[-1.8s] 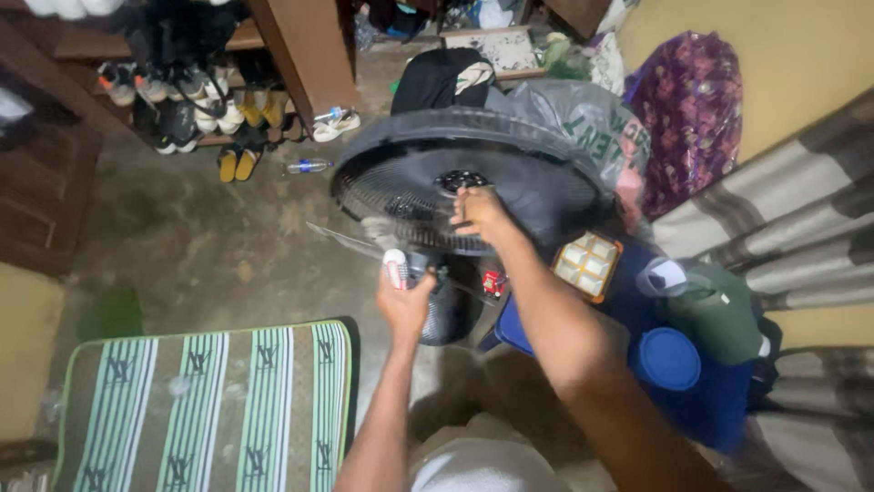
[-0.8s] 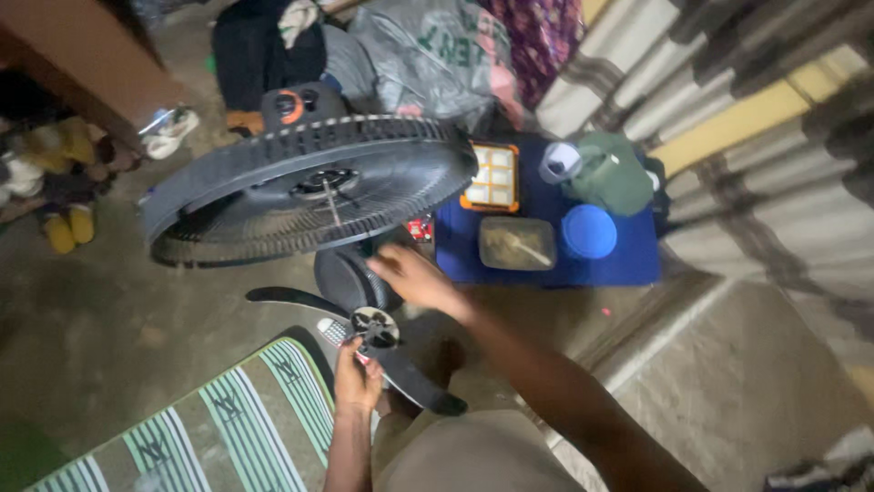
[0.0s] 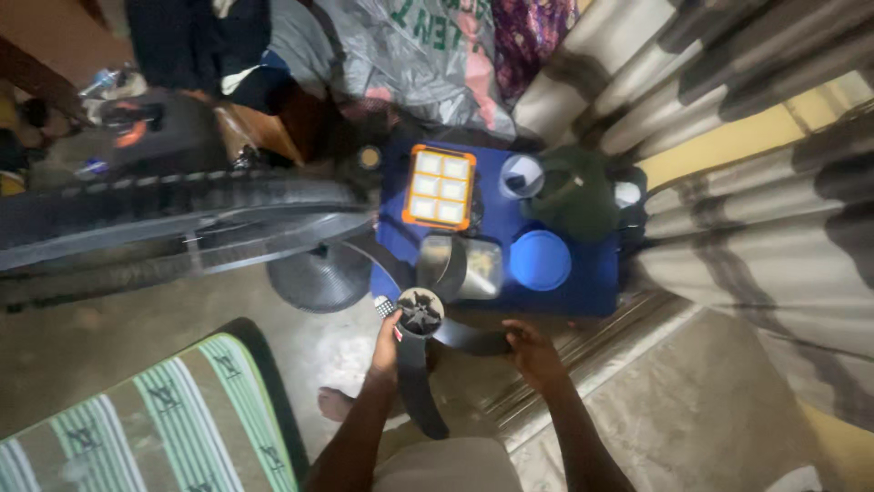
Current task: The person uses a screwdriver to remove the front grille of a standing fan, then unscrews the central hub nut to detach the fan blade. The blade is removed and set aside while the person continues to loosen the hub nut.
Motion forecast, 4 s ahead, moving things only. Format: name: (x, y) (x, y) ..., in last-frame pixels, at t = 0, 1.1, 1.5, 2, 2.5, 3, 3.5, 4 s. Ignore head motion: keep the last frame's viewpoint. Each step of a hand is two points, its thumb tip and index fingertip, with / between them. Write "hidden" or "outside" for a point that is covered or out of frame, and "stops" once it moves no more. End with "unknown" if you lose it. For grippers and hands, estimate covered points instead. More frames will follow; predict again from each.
black fan blade: (419, 312) (448, 228) stops
red and white handled screwdriver: (386, 307) (414, 260) (366, 307) (244, 376) (220, 435) (204, 429) (183, 438) (172, 455)
left hand: (398, 307)/(424, 310) (429, 259)/(417, 269) (376, 309)/(382, 313) (210, 386)/(230, 361) (212, 462)/(225, 443) (214, 448)/(233, 437) (163, 481)/(152, 446) outside/(142, 457)
right hand: (511, 336)/(505, 323) (513, 269)/(528, 257) (452, 321)/(448, 311) (326, 368)/(323, 373) (273, 330)/(261, 349) (224, 340)/(213, 348) (247, 387)/(235, 374) (248, 418)/(229, 400)

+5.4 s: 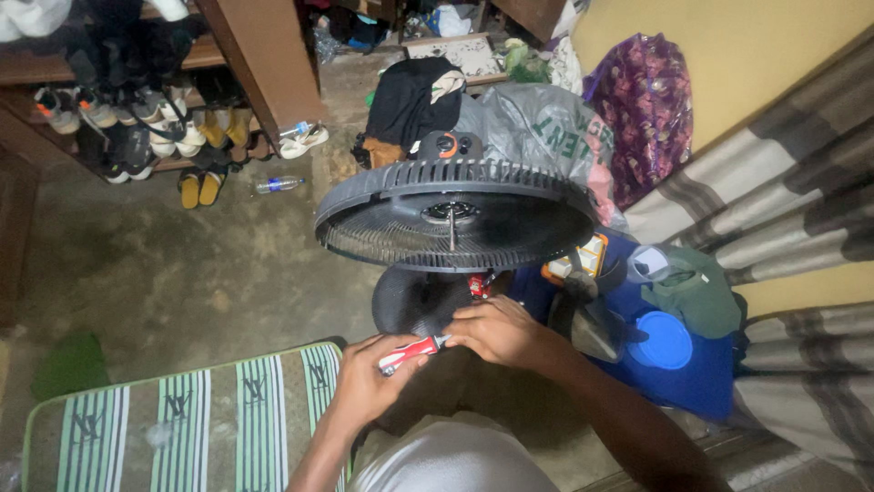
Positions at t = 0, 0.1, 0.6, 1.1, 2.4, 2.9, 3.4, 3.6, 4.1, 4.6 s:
red and white handled screwdriver: (427, 346) (428, 336) (414, 298) (416, 288) (416, 288) (417, 287) stops
left hand: (420, 359)/(415, 341) (419, 348)/(416, 334) (417, 313)/(413, 309) (420, 303)/(414, 295) (420, 303)/(410, 294) (421, 300)/(411, 291) (405, 293)/(415, 294) (411, 297)/(417, 299) (413, 292)/(424, 299) (424, 299)/(420, 300)
right hand: (454, 344)/(452, 335) (451, 331)/(449, 319) (471, 253)/(466, 252) (454, 237)/(446, 244) (451, 236)/(443, 252) stops

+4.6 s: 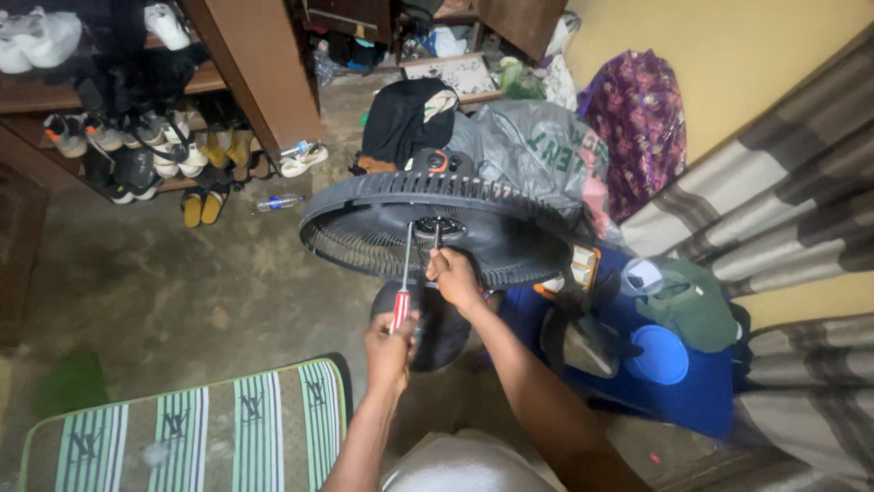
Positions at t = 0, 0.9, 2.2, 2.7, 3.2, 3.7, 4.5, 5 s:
left hand: (408, 315)/(404, 316) (396, 309)/(414, 313) (394, 313)/(412, 311) (417, 326)/(403, 319) (394, 320)/(409, 321) (407, 321)/(397, 321) (398, 318)/(384, 294) (401, 308)/(394, 293)
right hand: (433, 251)/(431, 269) (433, 252)/(432, 270) (417, 276)/(408, 291) (408, 283)/(408, 293) (409, 278)/(401, 288) (441, 256)/(426, 270) (443, 249)/(436, 258) (439, 251)/(433, 261)

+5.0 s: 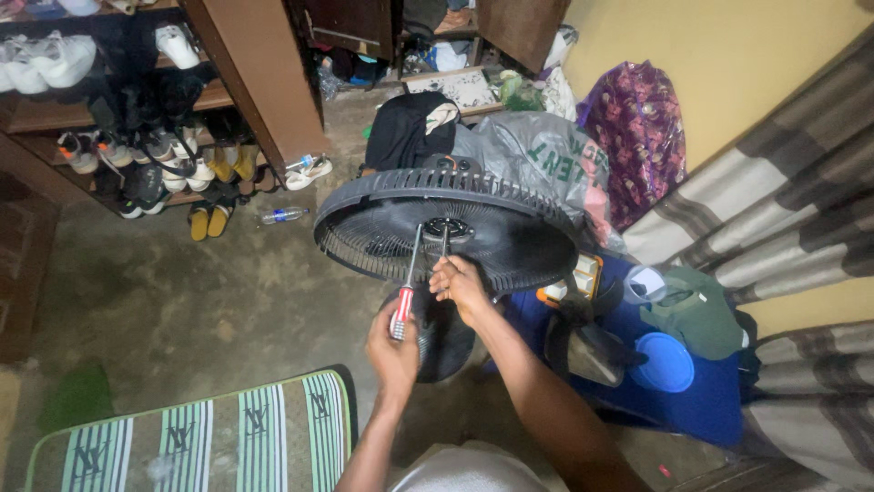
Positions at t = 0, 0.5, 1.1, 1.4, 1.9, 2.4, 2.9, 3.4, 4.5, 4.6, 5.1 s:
red and white handled screwdriver: (406, 294) (403, 300) (398, 303) (391, 304) (398, 306) (411, 319) (421, 307) stops
left hand: (404, 316)/(398, 302) (387, 316)/(396, 308) (390, 322)/(390, 309) (383, 323)/(372, 311) (397, 325)/(392, 308) (411, 340)/(406, 326) (422, 328)/(416, 313) stops

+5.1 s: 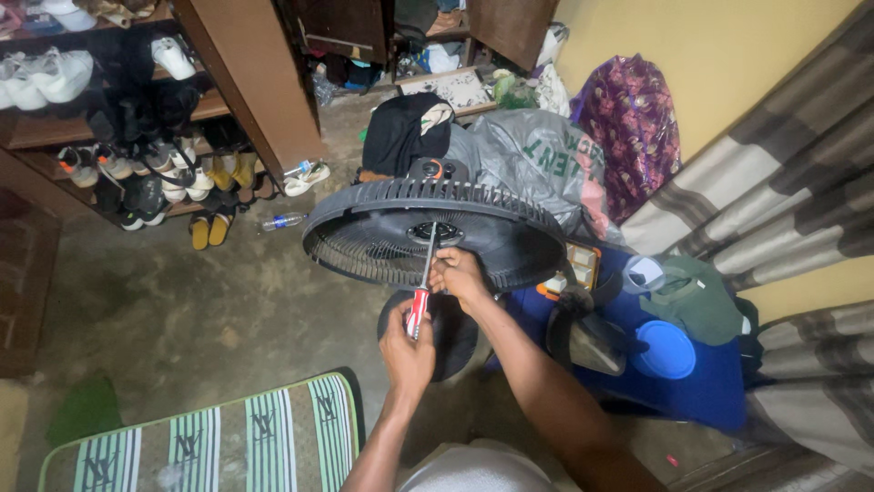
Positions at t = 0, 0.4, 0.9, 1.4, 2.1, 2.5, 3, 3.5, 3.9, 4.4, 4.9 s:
red and white handled screwdriver: (421, 295) (422, 296) (422, 283) (425, 272) (427, 274) (426, 275) (427, 276) (419, 274) (426, 278) stops
black standing fan: (434, 232) (436, 231) (438, 222) stops
left hand: (422, 315)/(413, 303) (424, 317)/(415, 303) (426, 306)/(415, 291) (429, 288)/(421, 279) (430, 292)/(420, 283) (430, 293)/(419, 283) (431, 298)/(418, 282) (423, 310)/(421, 286) (431, 297)/(419, 282) (420, 289)/(427, 282) (434, 288)/(431, 285)
right hand: (433, 260)/(432, 258) (433, 259)/(434, 256) (435, 248)/(433, 248) stops

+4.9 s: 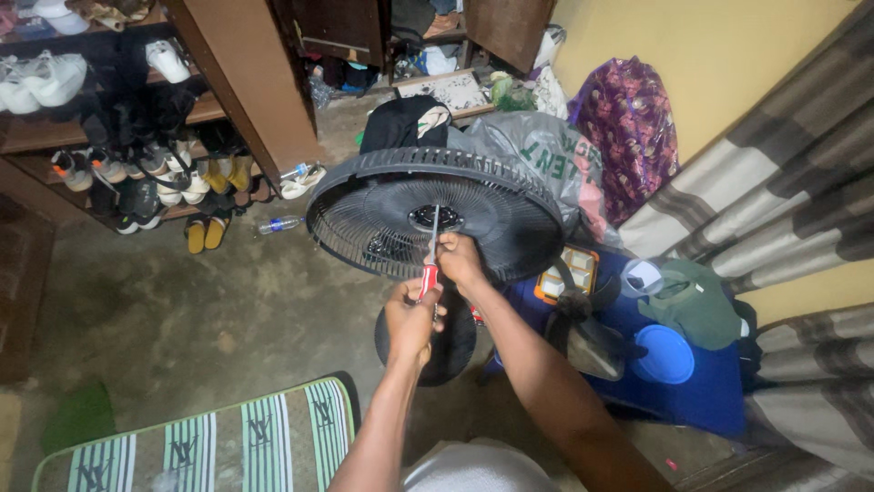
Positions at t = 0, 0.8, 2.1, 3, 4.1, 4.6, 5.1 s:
left hand: (433, 287)/(430, 284) (421, 293)/(433, 290) (434, 310)/(433, 304) (409, 310)/(442, 324) (429, 311)/(437, 309) (436, 311)/(425, 307) (422, 309)/(430, 305)
right hand: (432, 245)/(428, 245) (431, 252)/(427, 251) (437, 246)/(431, 260) (437, 257)/(429, 268) (435, 257)/(429, 270) (435, 266)/(432, 272) (442, 263)/(436, 267)

